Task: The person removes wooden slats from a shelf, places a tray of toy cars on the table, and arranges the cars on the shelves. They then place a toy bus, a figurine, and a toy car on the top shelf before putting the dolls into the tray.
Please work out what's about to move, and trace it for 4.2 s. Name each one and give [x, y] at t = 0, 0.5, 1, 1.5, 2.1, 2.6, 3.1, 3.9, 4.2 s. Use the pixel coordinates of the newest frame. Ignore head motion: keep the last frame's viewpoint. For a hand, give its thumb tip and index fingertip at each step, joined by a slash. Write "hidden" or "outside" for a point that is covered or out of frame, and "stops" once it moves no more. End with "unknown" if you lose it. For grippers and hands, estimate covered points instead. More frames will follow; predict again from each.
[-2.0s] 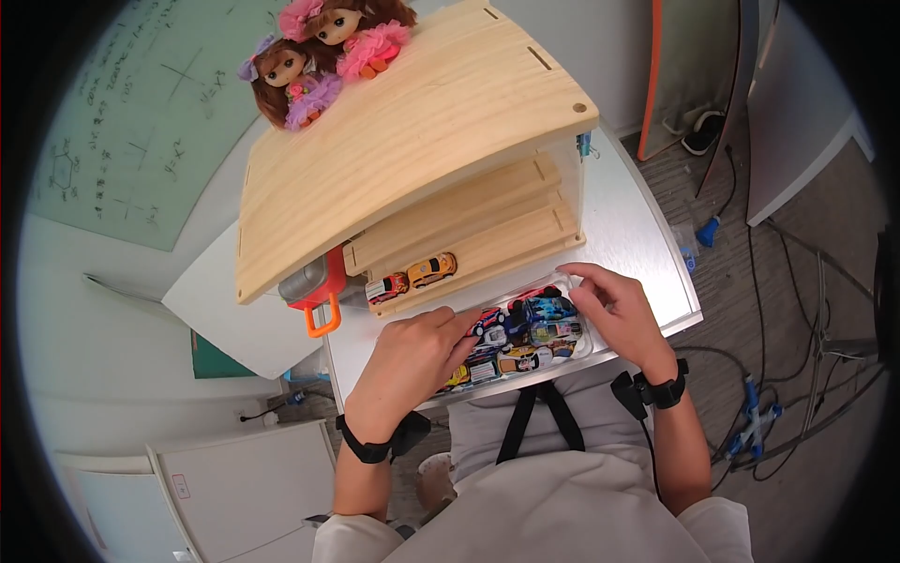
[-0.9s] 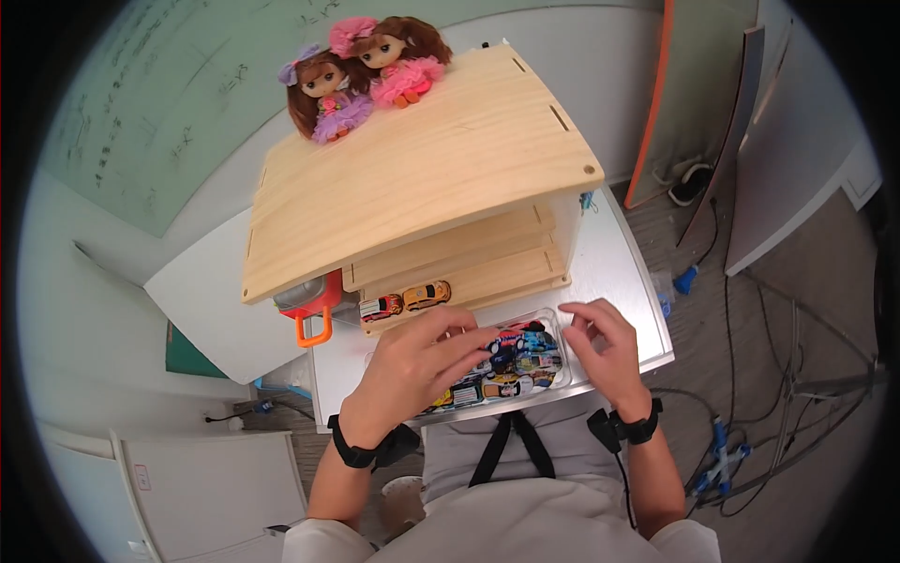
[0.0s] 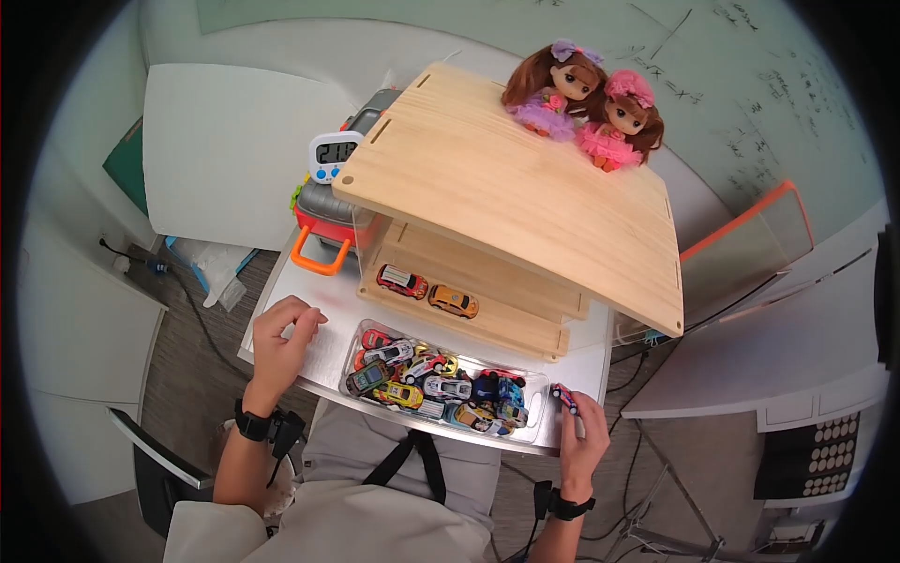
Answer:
red and white toy race car: [567, 401] [559, 408] [558, 407] [592, 402] [514, 323] [510, 320] stops
left hand: [318, 317]/[322, 323] [331, 309]/[335, 320] [332, 307]/[335, 319] [332, 307]/[335, 318] [334, 312]/[336, 318] stops
right hand: [567, 412]/[576, 395] [548, 416]/[563, 396] [551, 413]/[567, 397] [578, 412]/[595, 395] [515, 338]/[519, 311] [514, 332]/[515, 309] [510, 330]/[512, 307] [495, 357]/[495, 336] [447, 399]/[461, 387]

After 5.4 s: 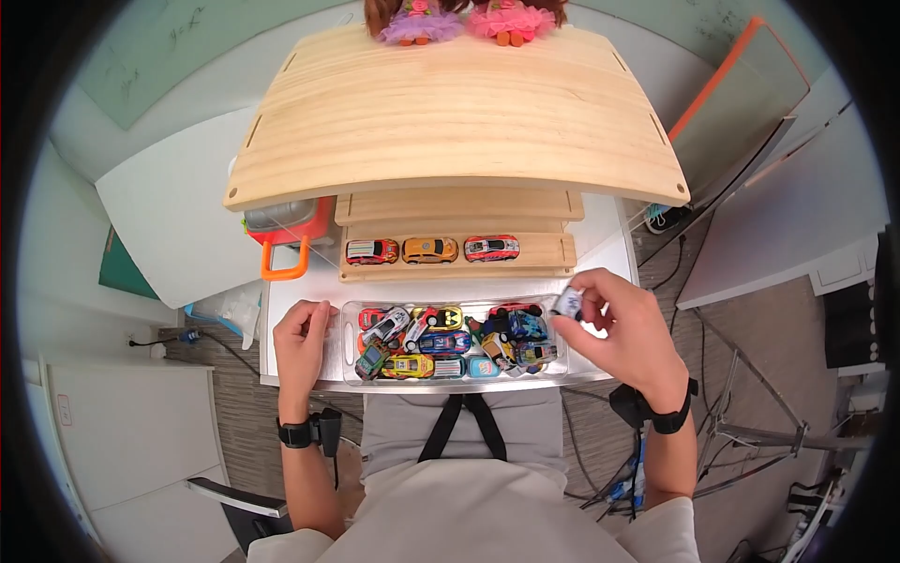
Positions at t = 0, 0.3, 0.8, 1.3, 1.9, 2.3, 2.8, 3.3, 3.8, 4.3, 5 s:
silver-white toy race car: [568, 304] [612, 318] [594, 333] [592, 334] [587, 298] [532, 247] [541, 245] [530, 249] [538, 248] [545, 248] [545, 248]
right hand: [558, 324]/[575, 294] [607, 311]/[623, 315] [620, 336]/[617, 316] [591, 349]/[602, 323] [581, 317]/[589, 283] [538, 266]/[536, 238] [547, 258]/[544, 240] [514, 262]/[512, 237] [507, 262]/[509, 238] [602, 300]/[606, 320] [591, 309]/[592, 323]

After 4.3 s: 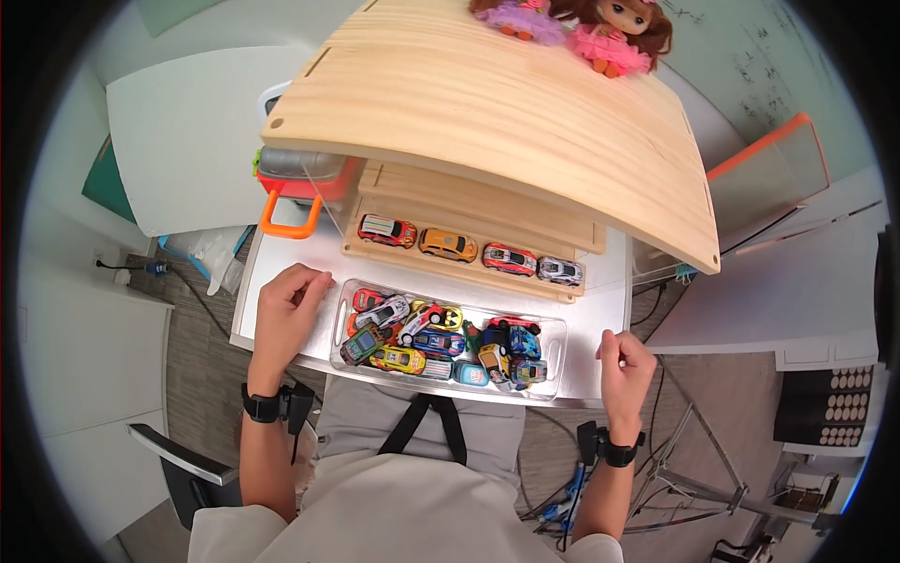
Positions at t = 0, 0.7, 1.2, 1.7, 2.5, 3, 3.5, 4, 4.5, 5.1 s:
dark green toy car: [361, 345] [361, 345] [368, 339] [372, 344] [275, 290] [295, 299] [313, 295] [429, 197] [419, 187] [421, 181]
left hand: [326, 279]/[327, 283] [322, 277]/[325, 288] [377, 352]/[377, 328] [389, 361]/[396, 335] [249, 278]/[256, 263] [279, 291]/[273, 287] [318, 317]/[311, 280] [423, 215]/[432, 177] [407, 195]/[423, 169] [410, 188]/[423, 162]

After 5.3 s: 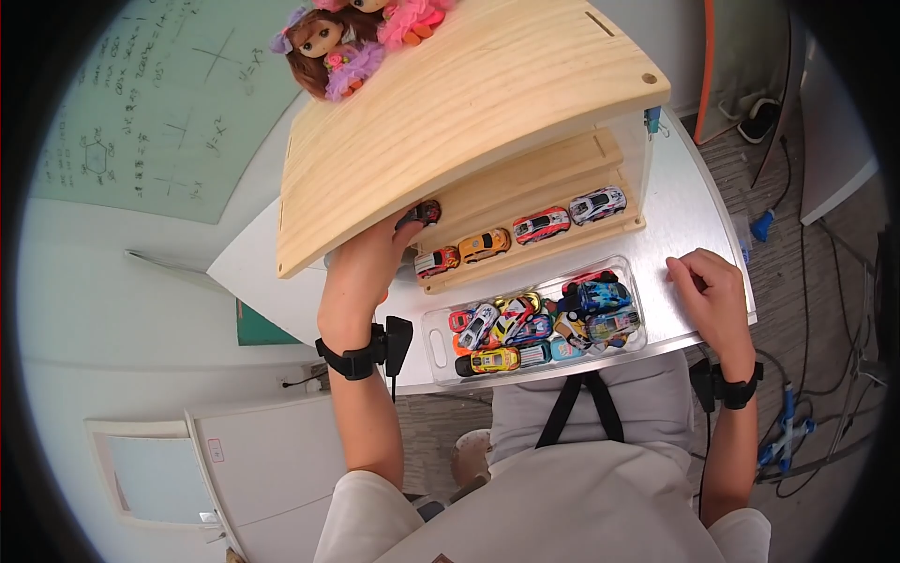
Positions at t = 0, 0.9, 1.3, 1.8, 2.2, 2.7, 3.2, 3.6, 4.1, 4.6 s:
white toy car with black markings: [477, 325] [477, 325] [483, 321] [461, 305] [464, 193] stops
yellow toy race car: [494, 360] [494, 360] [494, 360] [494, 360] [494, 360] [494, 360] [494, 360] [494, 360] [501, 358] [500, 338]
left hand: [413, 226]/[409, 201] [432, 276]/[428, 255] [483, 348]/[470, 328] [454, 323]/[449, 288] [456, 213]/[451, 179] [452, 209]/[447, 178] [452, 211]/[451, 182] [467, 262]/[463, 237] [498, 372]/[498, 343] [494, 363]/[498, 328]

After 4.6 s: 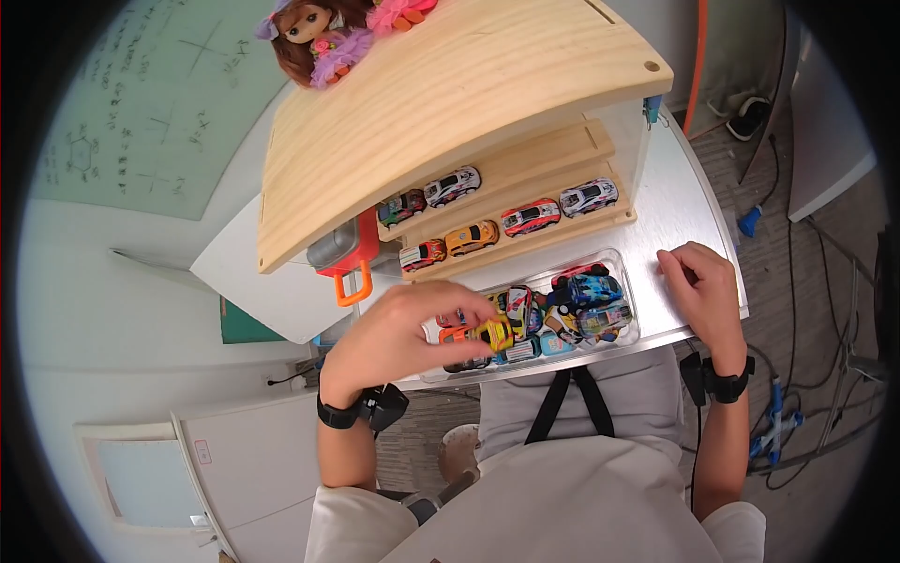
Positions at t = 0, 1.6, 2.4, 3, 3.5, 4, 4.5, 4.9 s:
yellow toy race car: [489, 334] [509, 163] stops
white, yellow and red toy car: [519, 312] [519, 312] [519, 312] [519, 312] [519, 312] [519, 319] [551, 169] [581, 132]
left hand: [485, 360]/[488, 323] [498, 208]/[493, 186] [459, 346]/[450, 338] [455, 348]/[447, 333] [460, 347]/[458, 324] [499, 333]/[516, 307] [534, 203]/[522, 159] [579, 147]/[562, 113]

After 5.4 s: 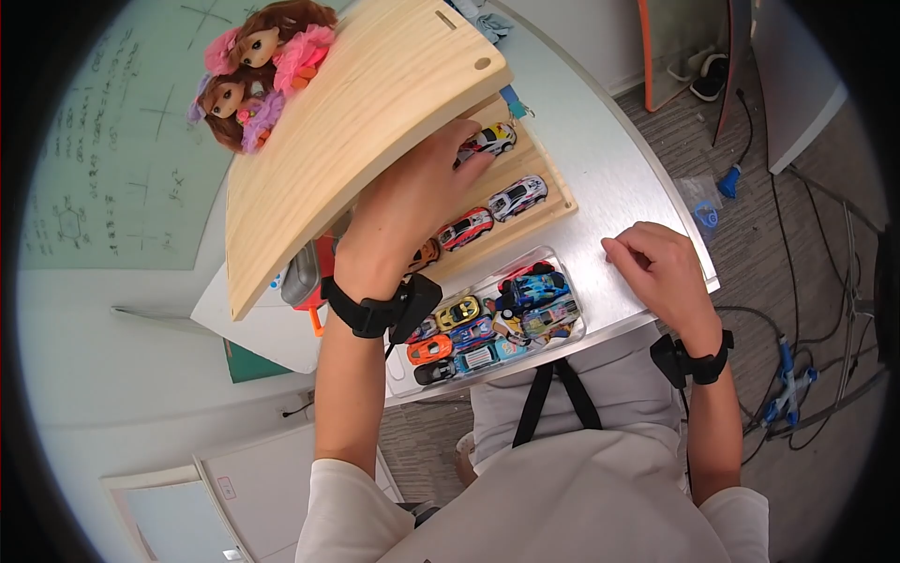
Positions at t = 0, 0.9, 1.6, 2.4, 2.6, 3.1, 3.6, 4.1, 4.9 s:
blue and black toy car: [539, 289] [539, 289] [539, 289] [529, 286] [545, 250] [633, 245] [612, 238] [358, 202] [339, 186]
left hand: [481, 159]/[466, 132] [378, 266]/[372, 256] [371, 341]/[387, 368] [380, 344]/[390, 367] stops
right hand: [610, 246]/[623, 255] [609, 247]/[620, 252] [590, 269]/[588, 265] [529, 311]/[511, 281] [533, 289]/[521, 249] [632, 274]/[627, 235] [616, 272]/[606, 239] [362, 232]/[363, 198] [343, 181]/[326, 153]

